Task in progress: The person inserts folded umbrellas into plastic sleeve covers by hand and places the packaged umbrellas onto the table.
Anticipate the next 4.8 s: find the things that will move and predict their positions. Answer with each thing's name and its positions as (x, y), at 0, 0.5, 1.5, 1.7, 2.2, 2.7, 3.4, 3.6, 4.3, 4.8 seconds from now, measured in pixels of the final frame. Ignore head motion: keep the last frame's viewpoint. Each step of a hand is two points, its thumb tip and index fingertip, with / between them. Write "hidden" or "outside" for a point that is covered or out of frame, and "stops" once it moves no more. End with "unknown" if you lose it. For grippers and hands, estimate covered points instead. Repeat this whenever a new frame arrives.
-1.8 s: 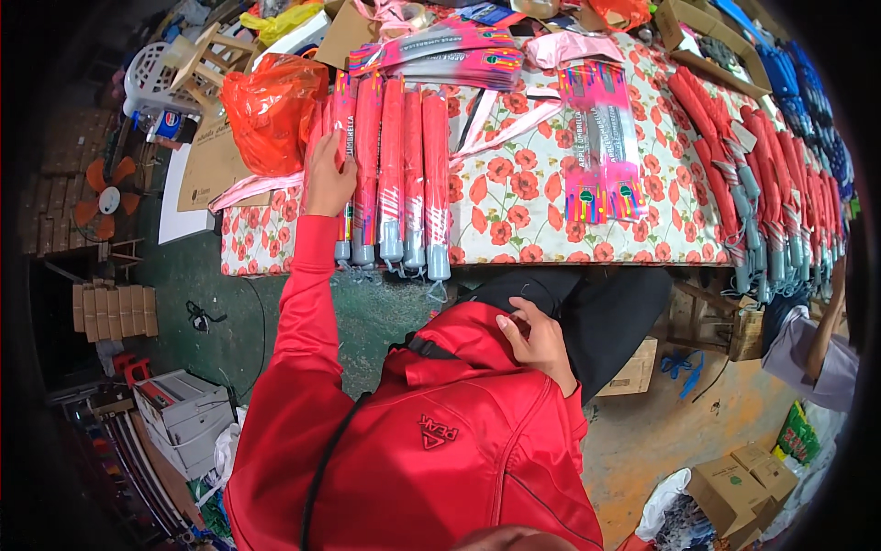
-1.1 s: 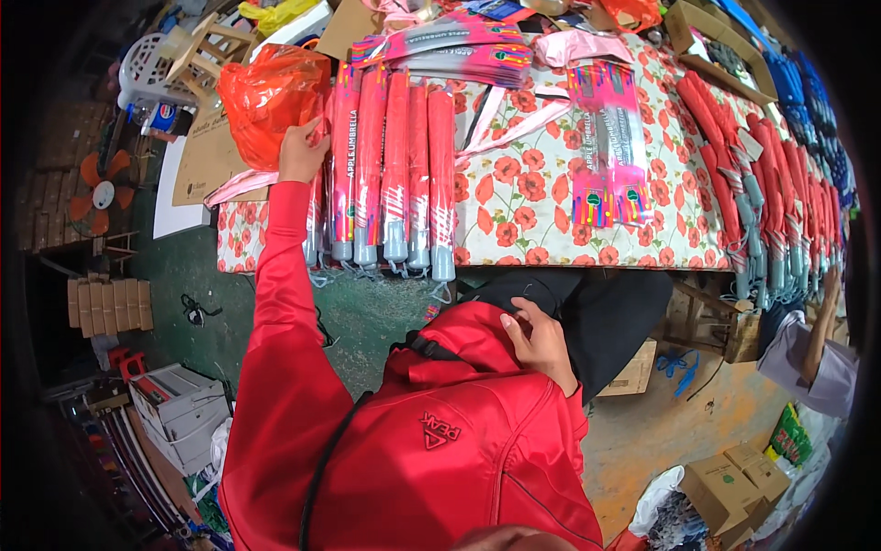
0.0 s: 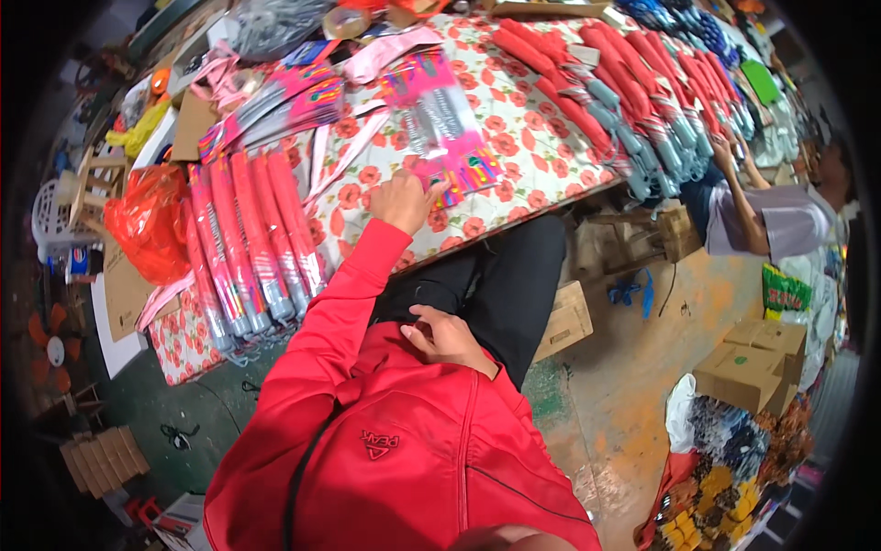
clear and pink plastic sleeve: (424, 135) (438, 136) (453, 128) (448, 126) (465, 126) (368, 88) (338, 109) (332, 114) (344, 119) (346, 127)
red folded umbrella with grey handle: (584, 124) (584, 124) (578, 133) (554, 155) (540, 173) (498, 227) (455, 238) (455, 239) (446, 241) (437, 243)
left hand: (432, 183)/(404, 192) (426, 188)/(413, 182) (413, 192)/(415, 186) (404, 182)/(409, 178) (388, 149)/(397, 141) (343, 95)/(361, 85) (311, 100)/(332, 97) (312, 107)/(330, 107) (344, 116)/(350, 132) (358, 141)/(356, 141)
right hand: (408, 329)/(415, 311) (497, 281)/(496, 270) (593, 193)/(603, 197) (550, 219)/(547, 227) (539, 277)/(544, 257) (518, 360)/(541, 330) (519, 346)/(535, 317) (521, 342)/(536, 315) (505, 339)/(518, 315) (488, 342)/(502, 319)

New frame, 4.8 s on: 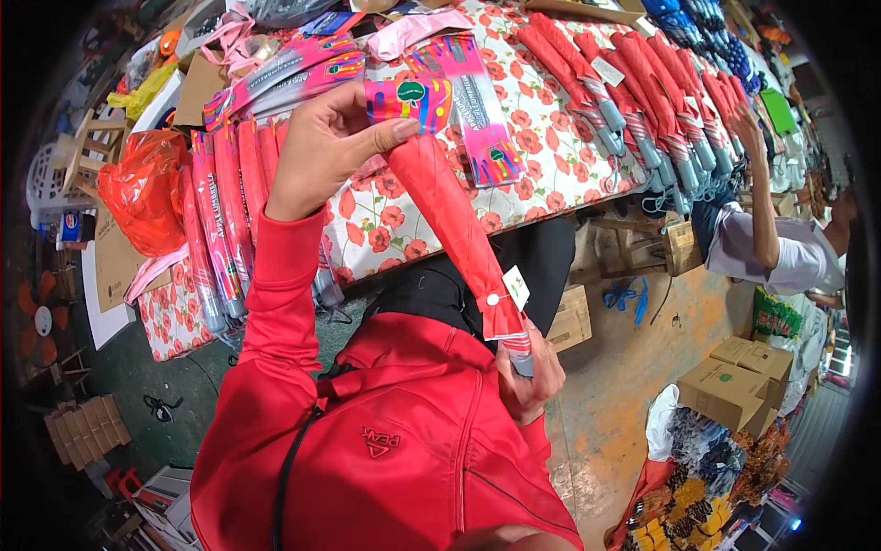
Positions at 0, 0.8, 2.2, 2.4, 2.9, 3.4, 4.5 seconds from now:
clear and pink plastic sleeve: (407, 102) (408, 109) (357, 61) (408, 98) (390, 105) (323, 79) (450, 148)
red folded umbrella with grey handle: (461, 237) (447, 237) (426, 186) (442, 186) (422, 196) (407, 233) (472, 250)
left hand: (403, 120)/(398, 119) (390, 141)/(414, 98) (396, 128)/(443, 128) (432, 200)/(474, 197) (427, 208)/(457, 188) (373, 130)/(392, 123) (482, 206)/(498, 202)
right hand: (507, 345)/(527, 324) (480, 353)/(478, 330) (482, 319)/(471, 296) (478, 322)/(456, 304) (480, 308)/(444, 321) (465, 329)/(443, 317) (471, 290)/(493, 267)

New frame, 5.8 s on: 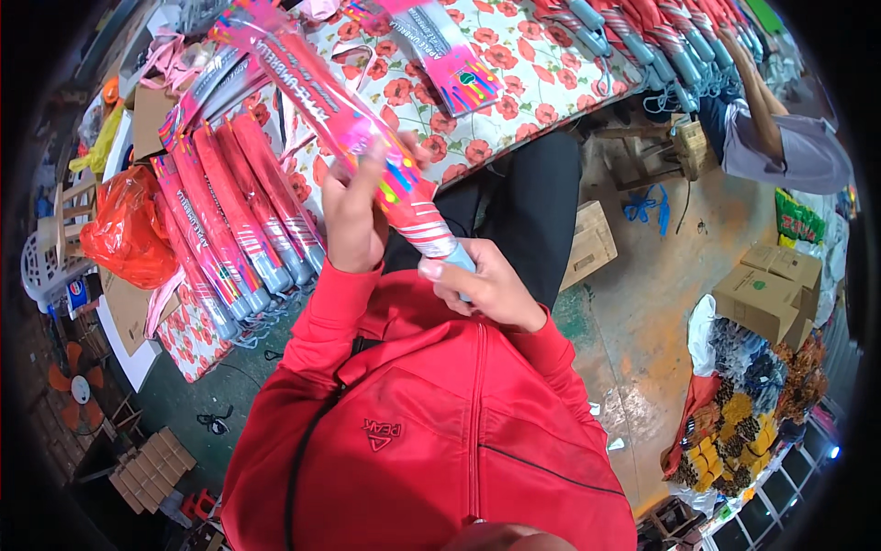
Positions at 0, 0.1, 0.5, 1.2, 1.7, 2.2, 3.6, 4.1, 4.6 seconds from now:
clear and pink plastic sleeve: (314, 99) (299, 99) (350, 116) (345, 142) (335, 135) (297, 159) (294, 142) stops
red folded umbrella with grey handle: (365, 154) (361, 159) (382, 156) (372, 174) (344, 155) (305, 175) (300, 153) stops
pink fabric strap: (312, 124) (312, 124) (312, 124) (312, 124) (312, 124) (312, 124) (305, 110) (293, 115) (328, 95)
left hand: (384, 148)/(394, 127) (382, 146)/(389, 127) (413, 158)/(424, 152) (393, 161)/(405, 142) (346, 212)/(338, 183) (312, 220)/(283, 192) (281, 204)/(247, 178) (272, 211)/(236, 190) (277, 209)/(239, 191)
right hand: (431, 272)/(432, 283) (430, 263)/(436, 266) (437, 263)/(448, 245) (468, 304)/(459, 271) (398, 298)/(394, 267) (390, 299)/(391, 270) (284, 159)/(257, 142) (265, 166)/(261, 159) (322, 72)/(326, 69)

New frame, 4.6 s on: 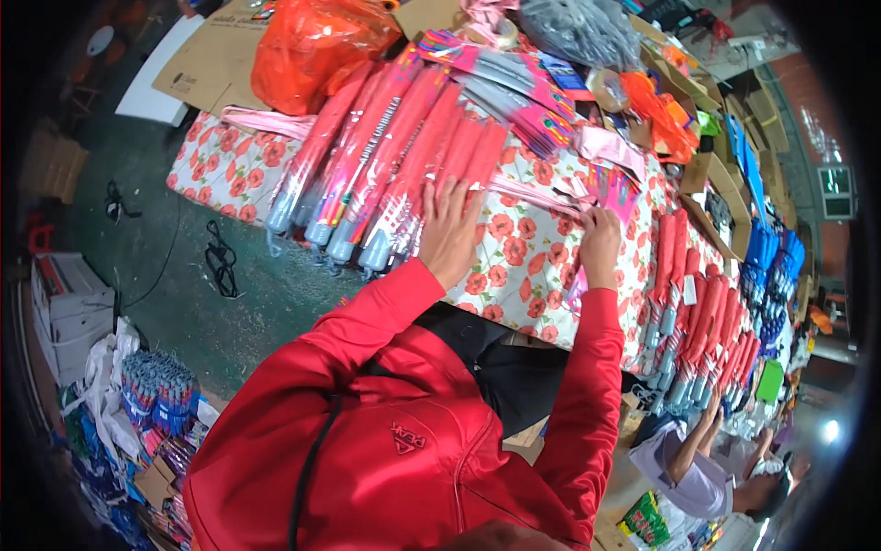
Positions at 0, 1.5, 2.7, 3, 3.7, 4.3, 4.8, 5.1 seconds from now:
clear and pink plastic sleeve: (476, 172) (462, 191) stops
red folded umbrella with grey handle: (472, 182) (458, 198) stops
clear and pink plastic sleeve: (606, 214) (606, 214) (606, 214) (606, 214) (606, 214) (606, 214) (606, 214) (595, 234)
wooden stool: hidden (543, 410) (553, 400) (562, 396) (550, 420) (542, 429) hidden hidden
left hand: (471, 230)/(479, 191) (566, 298)/(572, 295) (565, 283)/(561, 279) (566, 288)/(563, 281) (573, 304)/(576, 304) (572, 308)/(574, 307) (586, 316)/(580, 314) (612, 313)/(600, 308)
right hand: (585, 214)/(587, 215) (582, 396)/(566, 402) (587, 388)/(578, 395) (594, 388)/(585, 394) (584, 405)/(573, 412) (573, 410)/(568, 416) (574, 418)/(565, 424) (571, 420)/(561, 424)

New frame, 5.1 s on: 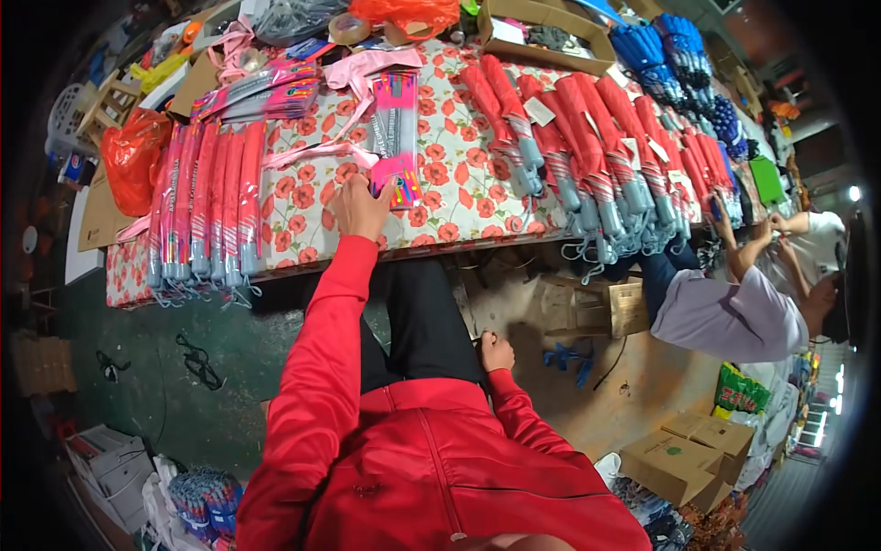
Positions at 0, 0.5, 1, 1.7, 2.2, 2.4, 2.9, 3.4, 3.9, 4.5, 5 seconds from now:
clear and pink plastic sleeve: (394, 138) (367, 145) (361, 201) (359, 223) (357, 222) (340, 210) (284, 185) (290, 189) (293, 186) (297, 198) (291, 208)
red folded umbrella with grey handle: (551, 145) (551, 145) (551, 145) (543, 140) (531, 159) (499, 170) (436, 245) (398, 290) (390, 294) (398, 290) (388, 300)
left hand: (377, 180)/(368, 187) (356, 187)/(351, 187) (366, 263)/(367, 251) (369, 288)/(376, 279) (373, 281)/(379, 263) (346, 254)/(357, 236) (246, 221)/(250, 206) (228, 233)/(241, 231) (242, 231)/(255, 230) (234, 235)/(248, 228) (257, 254)/(258, 238)
right hand: (487, 331)/(488, 343) (482, 332)/(486, 338) (479, 232)/(482, 212) (551, 194)/(564, 184) (528, 240)/(521, 224) (506, 284)/(513, 256) (456, 367)/(472, 342) (446, 382)/(456, 360) (443, 379)/(453, 356) (452, 368)/(457, 347) (435, 376)/(445, 355)

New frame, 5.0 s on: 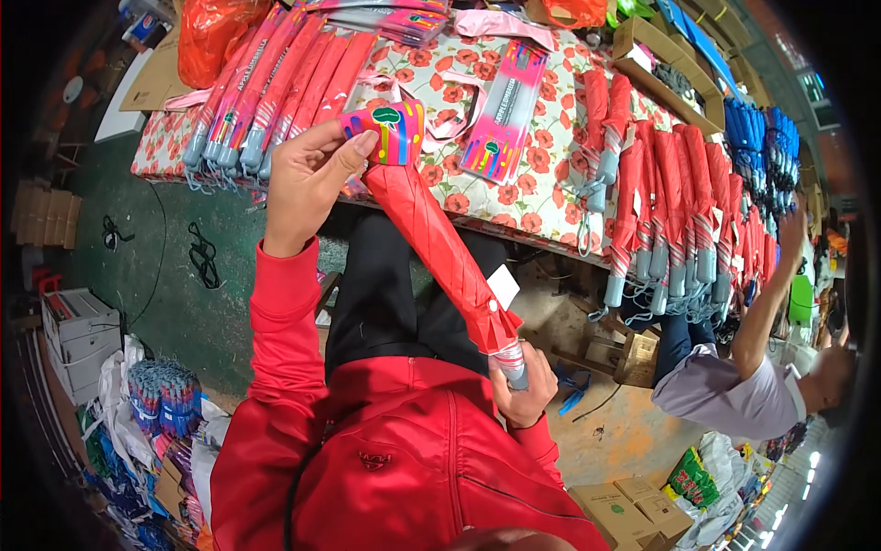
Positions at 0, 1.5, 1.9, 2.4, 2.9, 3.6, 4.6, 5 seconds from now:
clear and pink plastic sleeve: (385, 127) (367, 110) (365, 113) (378, 160) (397, 175) (421, 197) (406, 212) (410, 192)
red folded umbrella with grey handle: (447, 262) (422, 250) (428, 233) (429, 278) (439, 287) (444, 279) (430, 269) (421, 213)
left hand: (372, 146)/(378, 129) (347, 178)/(374, 131) (394, 194)/(410, 170) (407, 224)/(413, 195) (416, 219)/(430, 205) (437, 249)/(449, 235) (439, 268)/(443, 247) (457, 293)/(462, 262)
right hand: (493, 361)/(516, 343) (470, 367)/(455, 368) (458, 327)/(459, 311) (450, 300)/(439, 302) (467, 298)/(457, 275) (443, 310)/(450, 280) (434, 315)/(438, 298) (432, 333)/(436, 322)

